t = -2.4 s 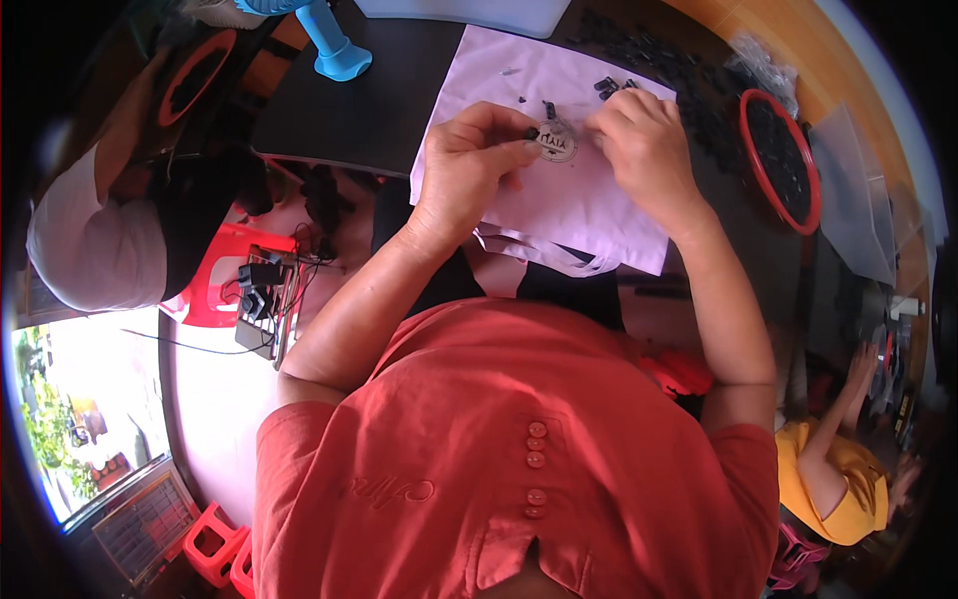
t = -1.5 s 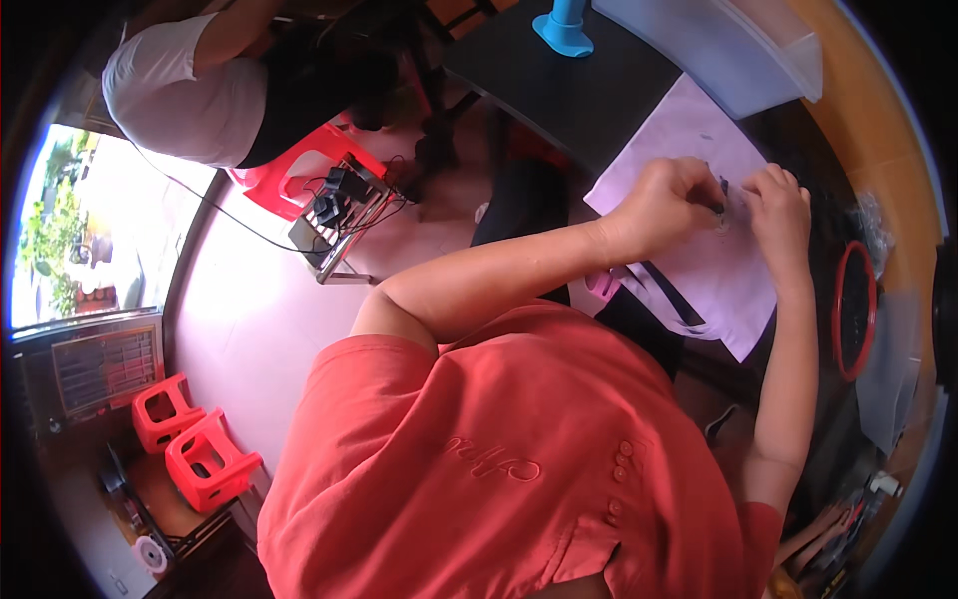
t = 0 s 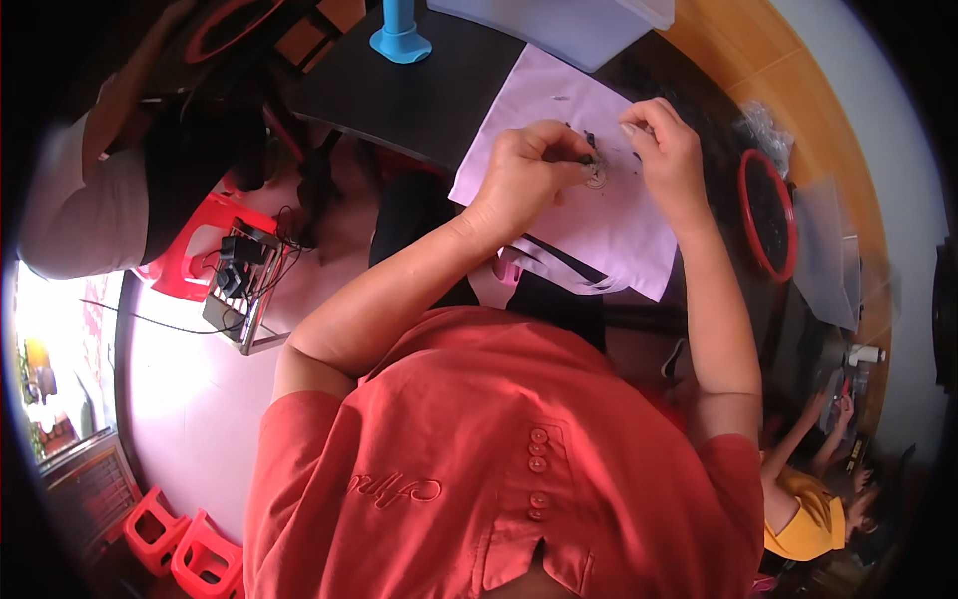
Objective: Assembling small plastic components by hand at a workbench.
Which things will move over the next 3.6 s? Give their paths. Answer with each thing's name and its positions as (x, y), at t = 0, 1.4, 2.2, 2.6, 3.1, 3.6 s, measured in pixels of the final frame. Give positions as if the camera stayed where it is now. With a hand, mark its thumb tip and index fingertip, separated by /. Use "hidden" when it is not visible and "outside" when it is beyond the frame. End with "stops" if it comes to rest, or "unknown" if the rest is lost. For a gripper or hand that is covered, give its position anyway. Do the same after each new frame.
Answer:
left hand: (584, 172)/(587, 156) (580, 162)/(583, 156) (576, 172)/(585, 164) (570, 166)/(578, 157) (565, 163)/(572, 154) (582, 169)/(594, 157)
right hand: (631, 130)/(628, 125) (689, 139)/(685, 129) (710, 153)/(707, 145) (714, 167)/(712, 161) (723, 177)/(720, 171) (722, 182)/(719, 176)

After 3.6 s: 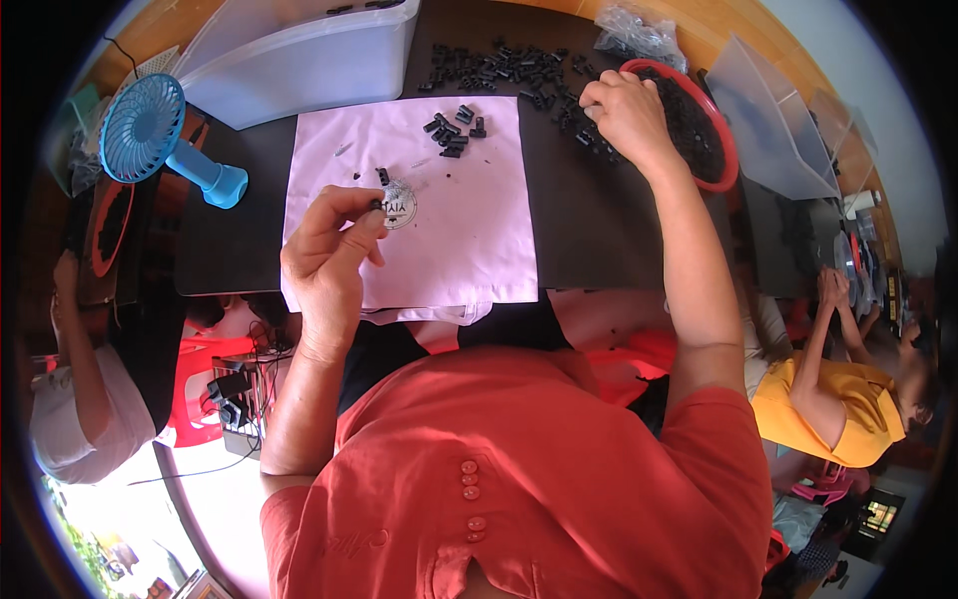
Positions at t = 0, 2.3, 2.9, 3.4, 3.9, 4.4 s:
small black plastic housing: (377, 205) (490, 218) stops
left hand: (379, 219)/(384, 199) (487, 228)/(495, 215) stops
right hand: (596, 107)/(588, 102) (583, 97)/(570, 94) (584, 101)/(574, 95) (584, 104)/(579, 95) stops

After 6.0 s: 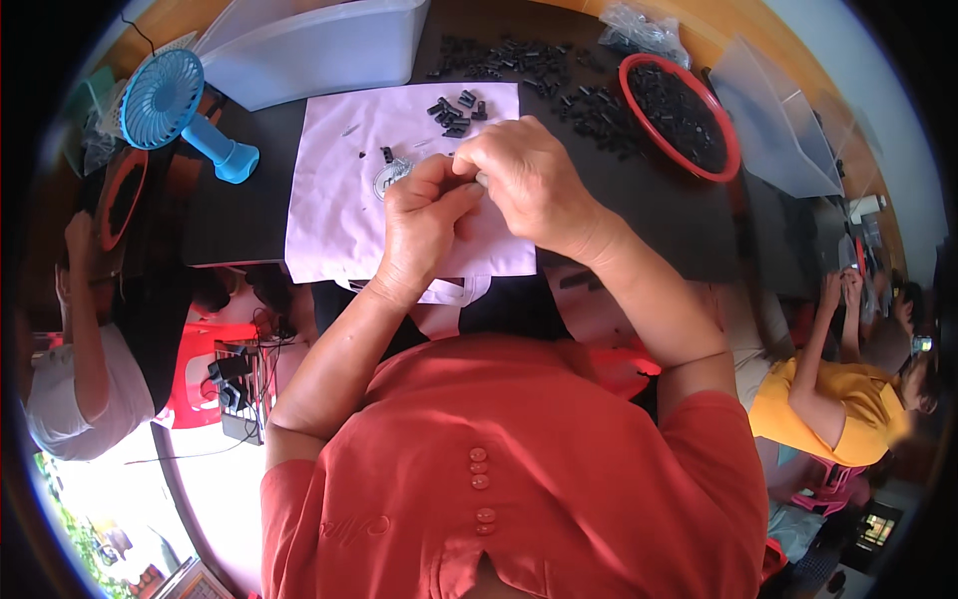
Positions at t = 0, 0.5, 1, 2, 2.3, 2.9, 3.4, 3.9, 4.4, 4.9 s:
left hand: (475, 187)/(476, 177) (476, 177)/(481, 170) (480, 175)/(487, 171) (404, 57)/(405, 57) (366, 12)/outside (390, 162)/(369, 114) (389, 160)/(366, 112) (380, 158)/(358, 116) (428, 226)/(427, 206) (424, 223)/(426, 199)
right hand: (481, 182)/(471, 173) (505, 186)/(496, 158) (500, 181)/(496, 152) (499, 163)/(509, 122) (503, 157)/(493, 148) (514, 162)/(504, 134) (626, 152)/(629, 143) (598, 114)/(595, 106) (520, 102)/(515, 101) (454, 107)/(454, 103)

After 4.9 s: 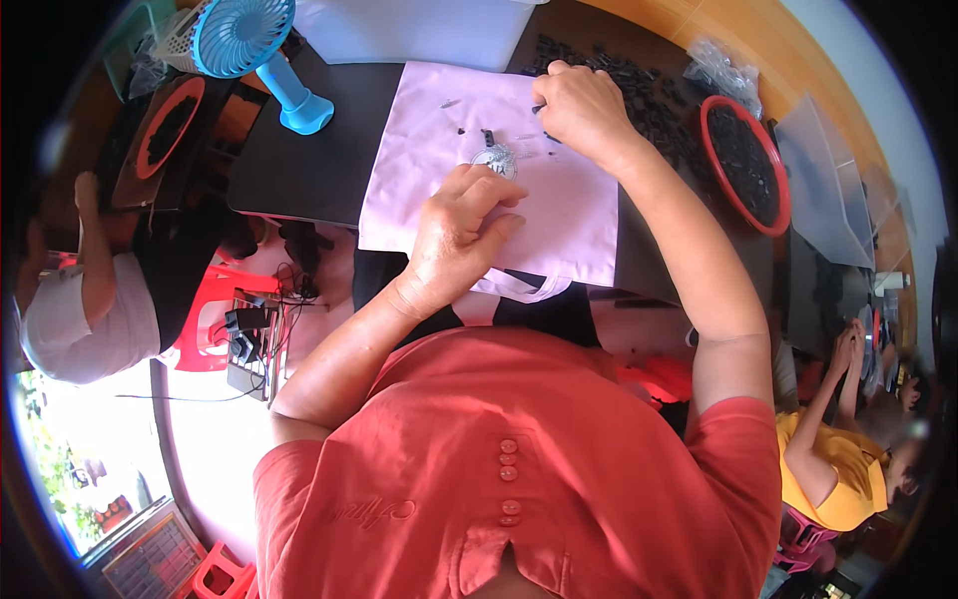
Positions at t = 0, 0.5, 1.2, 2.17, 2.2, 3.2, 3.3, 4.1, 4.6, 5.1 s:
small black plastic housing: hidden hidden (544, 164) (531, 207) (531, 207) (521, 187) (521, 188) (512, 186) (446, 74) (449, 92)
left hand: (510, 221)/(518, 198) (504, 194)/(505, 175) (527, 166)/(532, 168) (528, 216)/(529, 207) (528, 216)/(528, 208) (516, 197)/(517, 189) (516, 197)/(516, 190) (509, 194)/(509, 183) (445, 85)/(446, 78) (446, 99)/(447, 94)
right hand: (548, 109)/(547, 104) (564, 117)/(557, 112) (563, 172)/(554, 156) (544, 129)/(536, 130) (541, 128)/(535, 131) (542, 180)/(540, 172) (538, 186)/(538, 177) (592, 192)/(583, 188) (675, 98)/(671, 94) (644, 110)/(643, 103)

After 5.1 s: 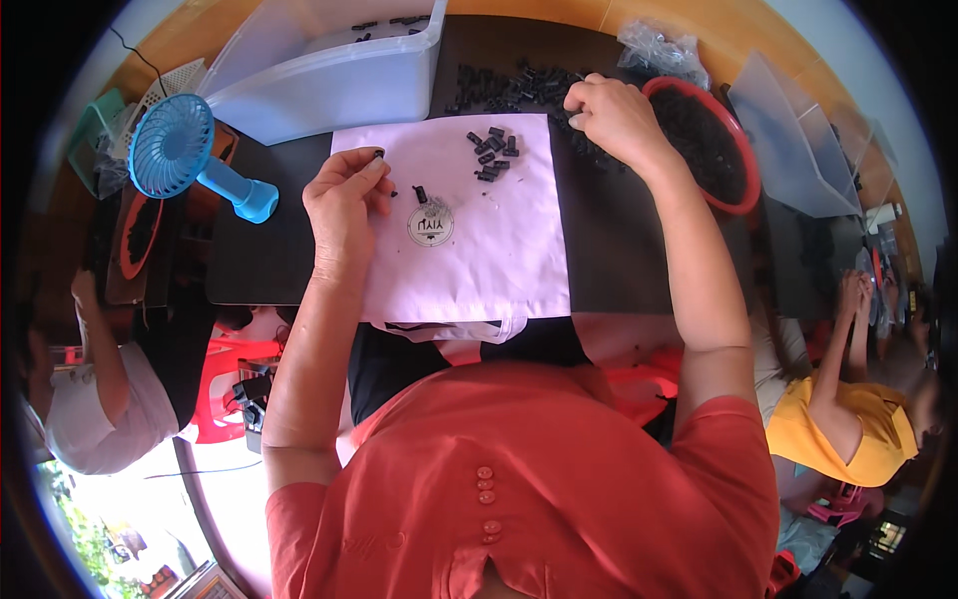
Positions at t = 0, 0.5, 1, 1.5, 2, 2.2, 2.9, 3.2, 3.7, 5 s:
small black plastic housing: (379, 153) (392, 160) stops
small black plastic housing: hidden hidden hidden hidden hidden hidden hidden (592, 93) (535, 146) (535, 146)
left hand: (377, 161)/(378, 154) (388, 169)/(392, 160) stops
right hand: (581, 115)/(579, 108) (564, 120)/(553, 120) (570, 116)/(559, 113) (625, 106)/(610, 98) (617, 102)/(599, 86) (611, 103)/(595, 90) (592, 100)/(587, 92) (593, 98)/(596, 91) (577, 105)/(577, 94) (654, 163)/(650, 160)

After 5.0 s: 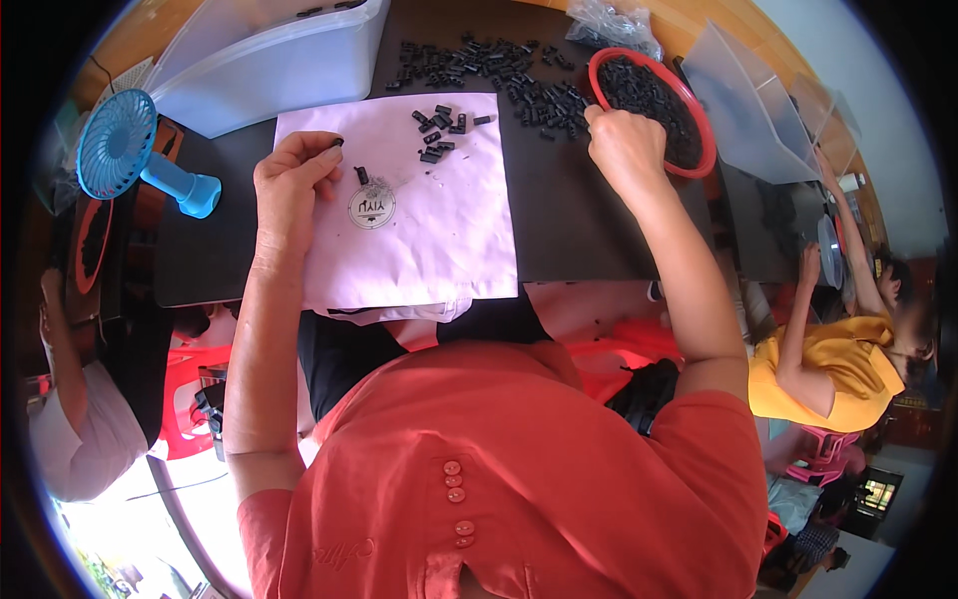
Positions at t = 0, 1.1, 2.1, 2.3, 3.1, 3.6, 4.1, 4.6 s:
small black plastic housing: (338, 141) (322, 123) (411, 149) (412, 154) (406, 149) (400, 150) (402, 148) hidden
tiny black plastic insert: hidden (499, 117) (417, 146) (415, 151) (408, 143) (401, 144) (403, 144) hidden
left hand: (336, 151)/(339, 141) (323, 135)/(324, 121) (404, 159)/(405, 153) (411, 166)/(411, 155) (403, 165)/(405, 158) (394, 160)/(396, 155) (393, 152)/(402, 149) (366, 114)/(369, 120)
right hand: (605, 131)/(600, 128) (509, 123)/(515, 117) (434, 142)/(424, 132) (436, 146)/(426, 141) (424, 144)/(405, 119) (418, 155)/(406, 139) (408, 155)/(410, 144) (409, 140)/(424, 94)

